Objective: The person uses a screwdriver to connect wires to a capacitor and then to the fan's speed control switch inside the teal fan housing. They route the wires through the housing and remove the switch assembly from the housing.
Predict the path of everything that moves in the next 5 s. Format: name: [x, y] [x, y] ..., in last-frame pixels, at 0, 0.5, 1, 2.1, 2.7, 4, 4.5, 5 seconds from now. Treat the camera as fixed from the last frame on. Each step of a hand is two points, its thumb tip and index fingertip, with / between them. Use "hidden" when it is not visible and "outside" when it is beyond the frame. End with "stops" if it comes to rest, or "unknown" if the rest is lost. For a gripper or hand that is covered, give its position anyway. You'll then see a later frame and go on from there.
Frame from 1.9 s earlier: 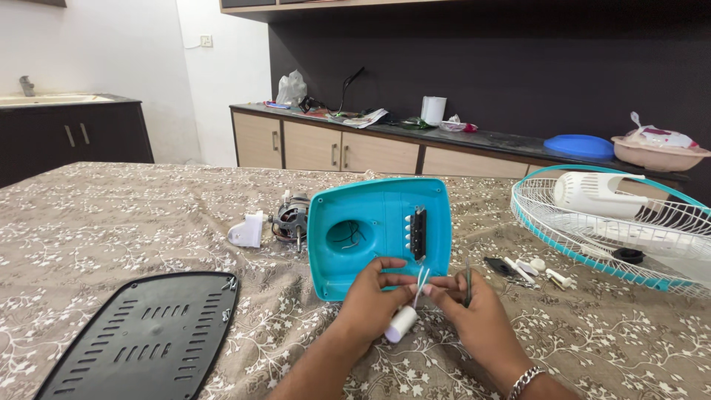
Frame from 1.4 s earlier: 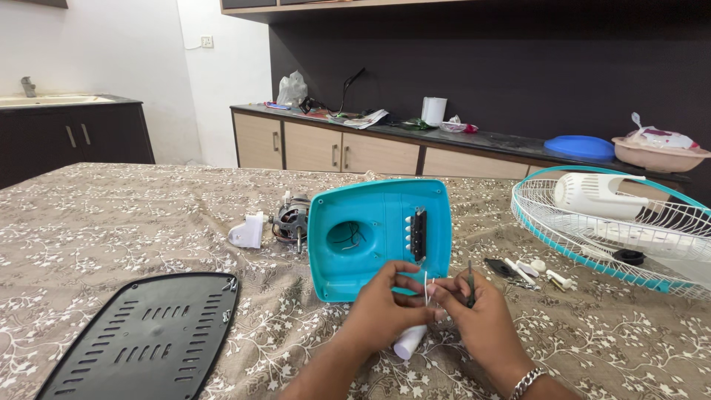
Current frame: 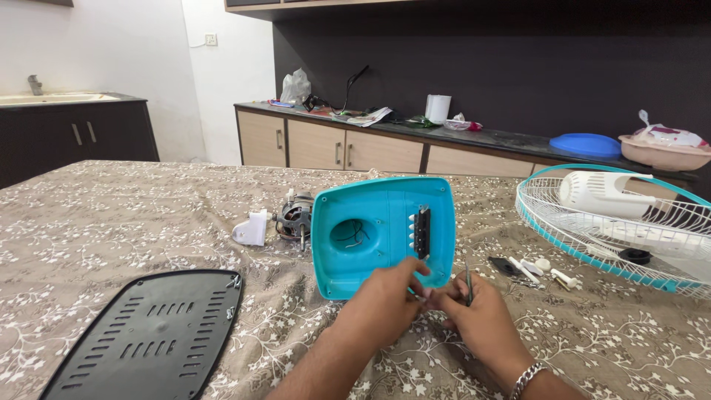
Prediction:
green-handled screwdriver: [469, 288] [456, 285] [473, 274] [455, 284] [452, 280] [456, 284] [469, 276] [467, 280]
left hand: [421, 306]/[422, 277] [411, 321]/[418, 315] [408, 318]/[417, 318] [405, 321]/[418, 320] [400, 322]/[417, 319] [401, 324]/[414, 320] [418, 315]/[415, 304] [405, 289]/[412, 293]
right hand: [433, 294]/[445, 299] [455, 275]/[450, 256] [451, 272]/[434, 279] [433, 292]/[440, 306] [430, 296]/[446, 306] [432, 294]/[441, 306] [445, 278]/[445, 293] [450, 277]/[442, 281]

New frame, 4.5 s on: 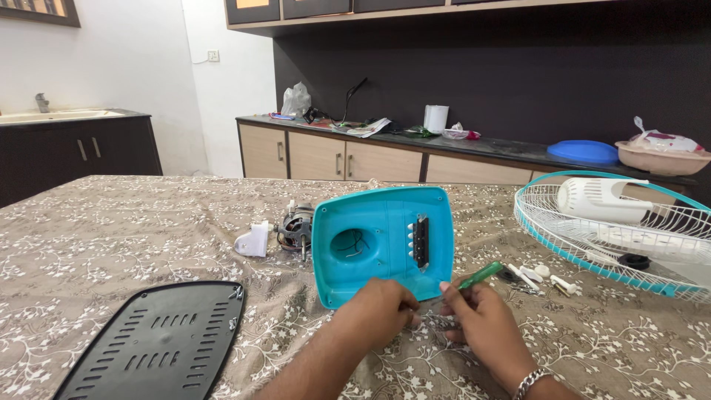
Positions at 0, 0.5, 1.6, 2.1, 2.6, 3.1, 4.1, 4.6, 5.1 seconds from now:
green-handled screwdriver: [468, 282] [467, 287] [459, 307] [460, 306] [457, 306] [446, 299] [428, 301] stops
white cylindrical capacitor with wires: hidden [396, 351] [394, 345] stops
left hand: [418, 322]/[416, 311] [406, 297]/[413, 301] [414, 292]/[417, 290] [413, 290]/[415, 286] [413, 286]/[415, 290] [408, 278]/[412, 285] [408, 285]/[409, 279] stops
right hand: [444, 285]/[445, 300] [450, 284]/[441, 288] [440, 296]/[439, 297] [441, 295]/[440, 297] [436, 294]/[433, 297] [441, 292]/[440, 285] [431, 302]/[414, 299] stops

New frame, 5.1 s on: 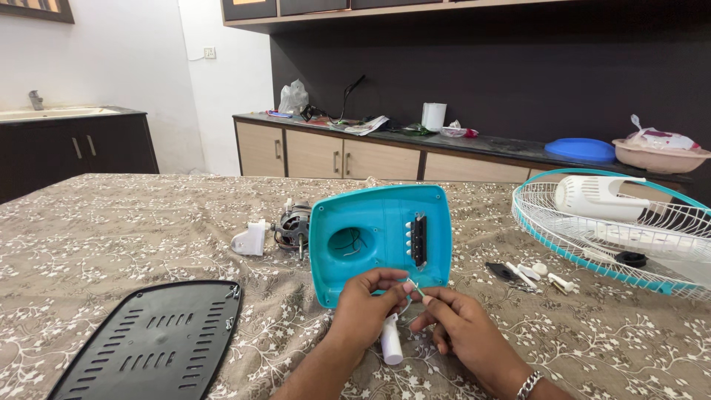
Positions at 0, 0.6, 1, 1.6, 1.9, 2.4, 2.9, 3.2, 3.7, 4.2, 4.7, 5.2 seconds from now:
green-handled screwdriver: [425, 300] [428, 298] [426, 300] [432, 297] [455, 294] [462, 297] [457, 301] [459, 297] [461, 302] [453, 295] [490, 295] hidden
white cylindrical capacitor with wires: [390, 340] [389, 340] [390, 341] [390, 341] [390, 340] [393, 348] [392, 350] [392, 348] [392, 352] stops
left hand: [408, 287]/[408, 278] [409, 288]/[406, 278] [409, 286]/[410, 280] [410, 289]/[403, 285] [411, 295]/[410, 290] [413, 302]/[415, 279] [413, 305]/[417, 285] [412, 305]/[412, 287] [419, 313]/[413, 298] [425, 313]/[418, 295] [410, 306]/[407, 280] [415, 307]/[414, 280]
right hand: [428, 302]/[411, 300] [431, 301]/[416, 295] [428, 303]/[415, 300] [435, 296]/[424, 299] [430, 295]/[435, 300] [434, 308]/[437, 298] [435, 316]/[441, 308] [433, 312]/[440, 310] [439, 321]/[441, 315] [442, 314]/[453, 302] [476, 298]/[487, 279] [430, 313]/[428, 298]

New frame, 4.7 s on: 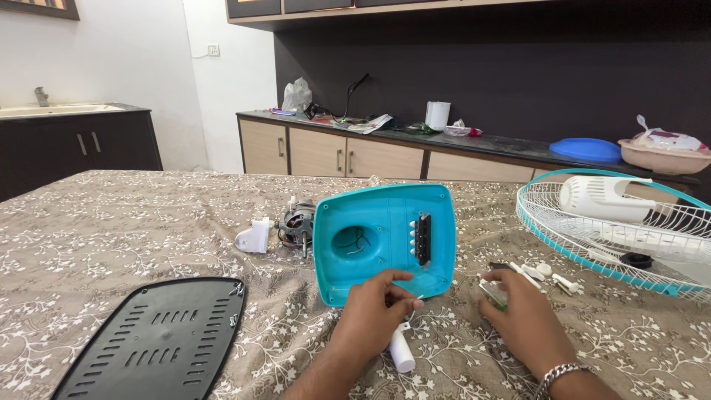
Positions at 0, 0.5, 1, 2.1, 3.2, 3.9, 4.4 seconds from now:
green-handled screwdriver: [493, 296] hidden hidden hidden [514, 323] hidden hidden
white cylindrical capacitor with wires: [400, 350] [400, 352] [401, 352] [401, 353] [410, 326] [467, 323] [467, 329]
left hand: [413, 306]/[410, 279] [418, 307]/[417, 279] [419, 308]/[417, 282] [419, 307]/[412, 281] [419, 259]/[417, 256] [398, 277]/[402, 261] [403, 284]/[408, 273]
right hand: [479, 298]/[491, 279] [433, 312]/[431, 298] [433, 316]/[440, 303] [453, 292]/[455, 288] [431, 273]/[420, 281] [425, 267]/[428, 281] [421, 274]/[417, 288]

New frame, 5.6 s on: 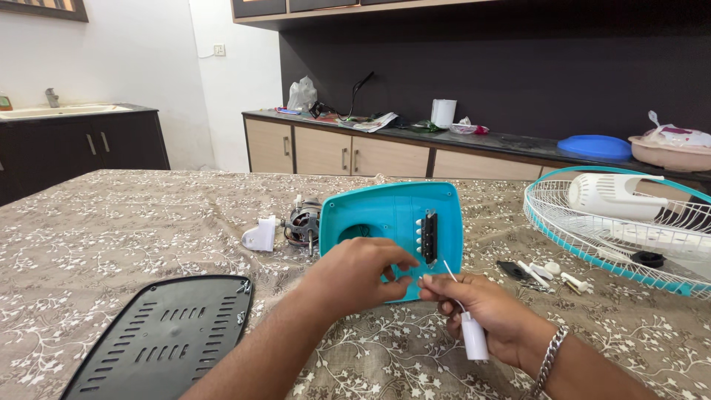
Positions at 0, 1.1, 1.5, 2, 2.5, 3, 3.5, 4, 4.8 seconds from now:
white cylindrical capacitor with wires: [474, 337] [474, 339] [474, 344] [468, 294] [482, 333] [482, 333] [478, 330] stops
left hand: [407, 285]/[414, 266] [409, 294]/[408, 285] [409, 291]/[412, 283] [416, 271]/[417, 280] [410, 291]/[418, 273] [417, 286]/[413, 275] [416, 284]/[416, 271] [419, 282]/[415, 272] [412, 283]/[414, 269]
right hand: [434, 278]/[423, 290] [428, 282]/[424, 295] [433, 283]/[426, 292] [428, 282]/[428, 269] [432, 281]/[425, 296] [437, 274]/[429, 292] [426, 277]/[418, 280] [427, 274]/[418, 289] [434, 272]/[422, 285]

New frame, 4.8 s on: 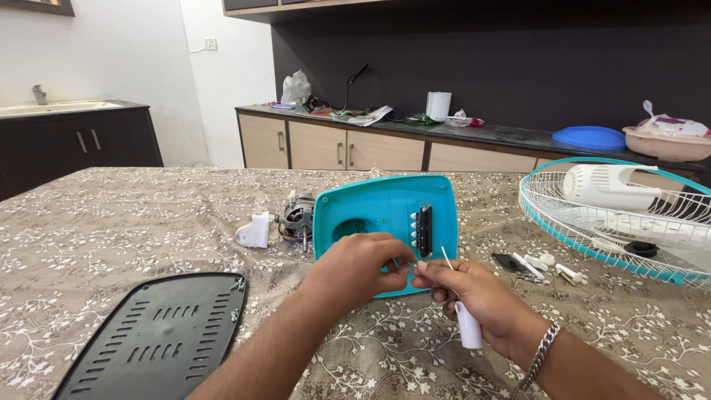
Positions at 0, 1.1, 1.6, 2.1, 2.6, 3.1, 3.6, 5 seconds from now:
white cylindrical capacitor with wires: [469, 326] [472, 322] [470, 323] [474, 328] [476, 331] [468, 284] [481, 326] hidden
left hand: [406, 278]/[408, 264] [414, 284]/[407, 266] [409, 277]/[407, 263] [402, 269]/[405, 256] [414, 287]/[410, 276] [414, 264]/[414, 268] [404, 277]/[412, 266] [414, 277]/[411, 269]
right hand: [428, 266]/[417, 279] [424, 269]/[418, 286] [427, 263]/[419, 278] [423, 268]/[415, 282] [428, 277]/[423, 294] [426, 272]/[427, 262] [428, 272]/[422, 288] [433, 281]/[433, 281]

